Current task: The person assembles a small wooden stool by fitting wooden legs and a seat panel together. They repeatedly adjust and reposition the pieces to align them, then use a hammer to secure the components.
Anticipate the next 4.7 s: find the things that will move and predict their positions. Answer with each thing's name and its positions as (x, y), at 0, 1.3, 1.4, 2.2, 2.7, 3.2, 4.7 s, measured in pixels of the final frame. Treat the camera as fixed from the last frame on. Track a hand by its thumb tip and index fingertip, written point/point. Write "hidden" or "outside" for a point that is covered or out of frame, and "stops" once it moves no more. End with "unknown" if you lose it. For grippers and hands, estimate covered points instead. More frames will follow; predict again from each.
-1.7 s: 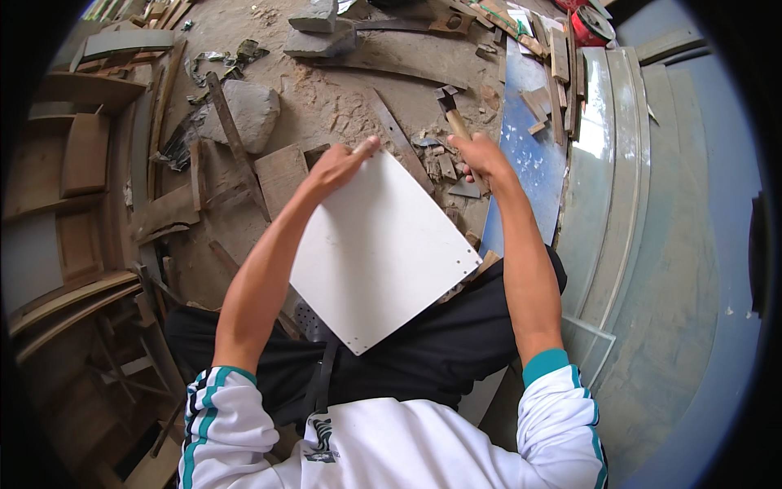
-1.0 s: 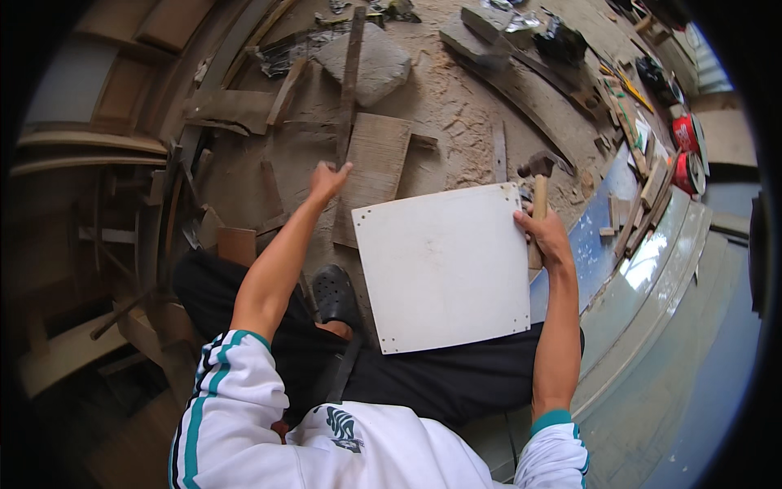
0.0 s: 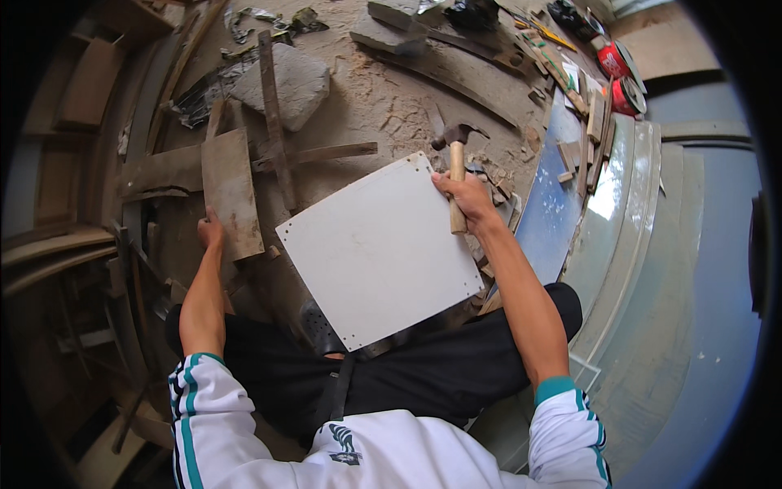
small wooden stool with white seat: (380, 248) (385, 246) (385, 246) (386, 248) (376, 248) (430, 255) (366, 244)
claw hammer with wooden handle: (457, 169) (468, 178) (453, 191) (454, 182) (496, 177) (533, 170) (466, 193)
left hand: (212, 206)/(207, 220) (391, 148)/(377, 176) (391, 147)/(379, 175) (390, 149)/(377, 177) (381, 145)/(361, 170) (334, 161)/(336, 203) (392, 144)/(377, 164)
right hand: (433, 176)/(440, 182) (447, 189)/(458, 200) (437, 201)/(450, 209) (430, 195)/(447, 206) (481, 182)/(486, 203) (510, 172)/(509, 186) (450, 211)/(462, 222)

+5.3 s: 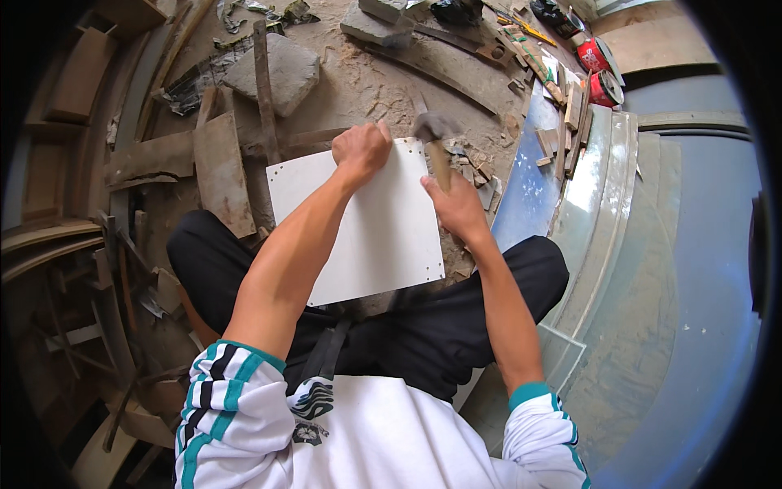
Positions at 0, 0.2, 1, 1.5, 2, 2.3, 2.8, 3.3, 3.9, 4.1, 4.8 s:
small wooden stool with white seat: (358, 222) (356, 223) (358, 225) (357, 222) (369, 201) (380, 209) (388, 171) (365, 194) (360, 198) (361, 199) (340, 195)
claw hammer with wooden handle: (439, 161) (449, 145) (430, 168) (439, 184) (512, 169) (509, 154) (514, 161) (496, 181) (490, 196) (489, 197) (491, 207)
left hand: (381, 124)/(369, 146) (382, 125)/(369, 147) (382, 125)/(371, 148) (387, 125)/(372, 147) (332, 95)/(316, 137) (280, 96)/(276, 136) (377, 212)/(339, 217) (372, 250)/(342, 256) (378, 258)/(354, 258) (322, 213)/(274, 193) (286, 221)/(275, 206)
right hand: (426, 173)/(438, 183) (426, 165)/(437, 175) (417, 185)/(430, 187) (425, 199)/(439, 209) (488, 172)/(494, 183) (481, 159)/(483, 162) (515, 166)/(487, 159) (484, 192)/(481, 186) (481, 204)/(478, 198) (474, 208)/(473, 200) (470, 237)/(473, 222)

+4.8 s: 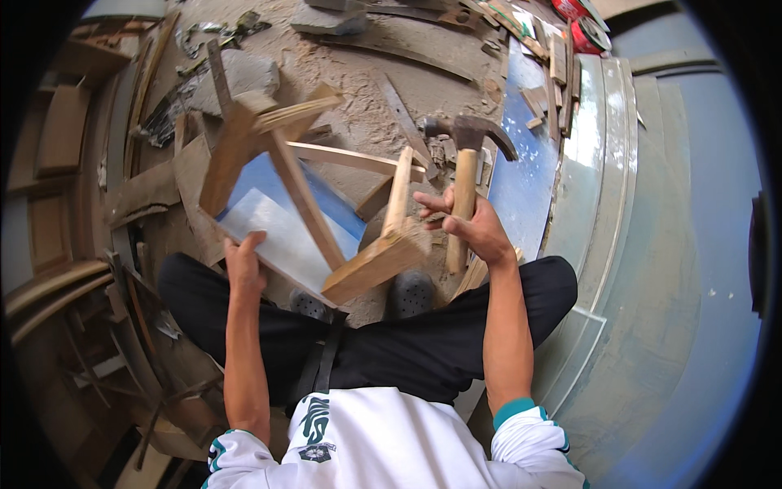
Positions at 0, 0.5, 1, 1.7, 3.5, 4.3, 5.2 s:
small wooden stool with white seat: (312, 196) (292, 150) (338, 168) (322, 186) (352, 132) (356, 131) (349, 155)
claw hammer with wooden handle: (464, 183) (477, 156) (445, 194) (412, 171) (384, 240) (380, 230) (530, 138)
left hand: (261, 232)/(250, 218) (240, 191)/(218, 173) (285, 229)/(282, 220) (263, 250)/(264, 241) (272, 149)/(271, 136) (278, 152)/(283, 141) (266, 172)/(292, 164)
right hand: (441, 222)/(448, 203) (450, 172)/(461, 178) (428, 206)/(439, 216) (403, 181)/(412, 188) (374, 253)/(381, 248) (380, 247)/(392, 244) (510, 136)/(507, 151)

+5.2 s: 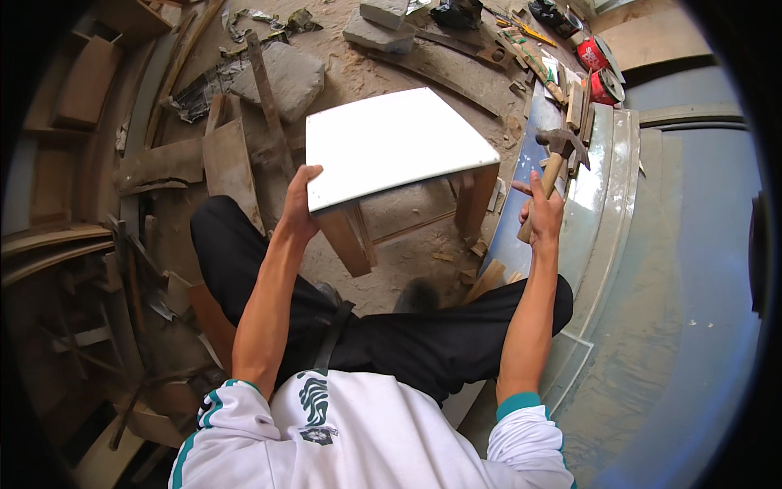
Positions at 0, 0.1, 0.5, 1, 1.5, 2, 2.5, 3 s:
small wooden stool with white seat: (397, 165) (395, 162) (377, 189) stops
claw hammer with wooden handle: (549, 175) (537, 168) (471, 169) (458, 178) (477, 165) (459, 130) (481, 147) (464, 176)
left hand: (319, 165)/(341, 163) (322, 169)/(338, 161) (324, 206)/(317, 197) (346, 163)/(318, 139) (346, 157)/(319, 135) (347, 156)/(320, 136) (346, 154)/(314, 135) (330, 162)/(309, 164)
right hand: (534, 172)/(527, 184) (528, 164)/(516, 176) (445, 187)/(465, 194) (436, 195)/(452, 203) (455, 169)/(467, 192) (445, 135)/(452, 162) (452, 165)/(467, 176) (438, 186)/(449, 196)

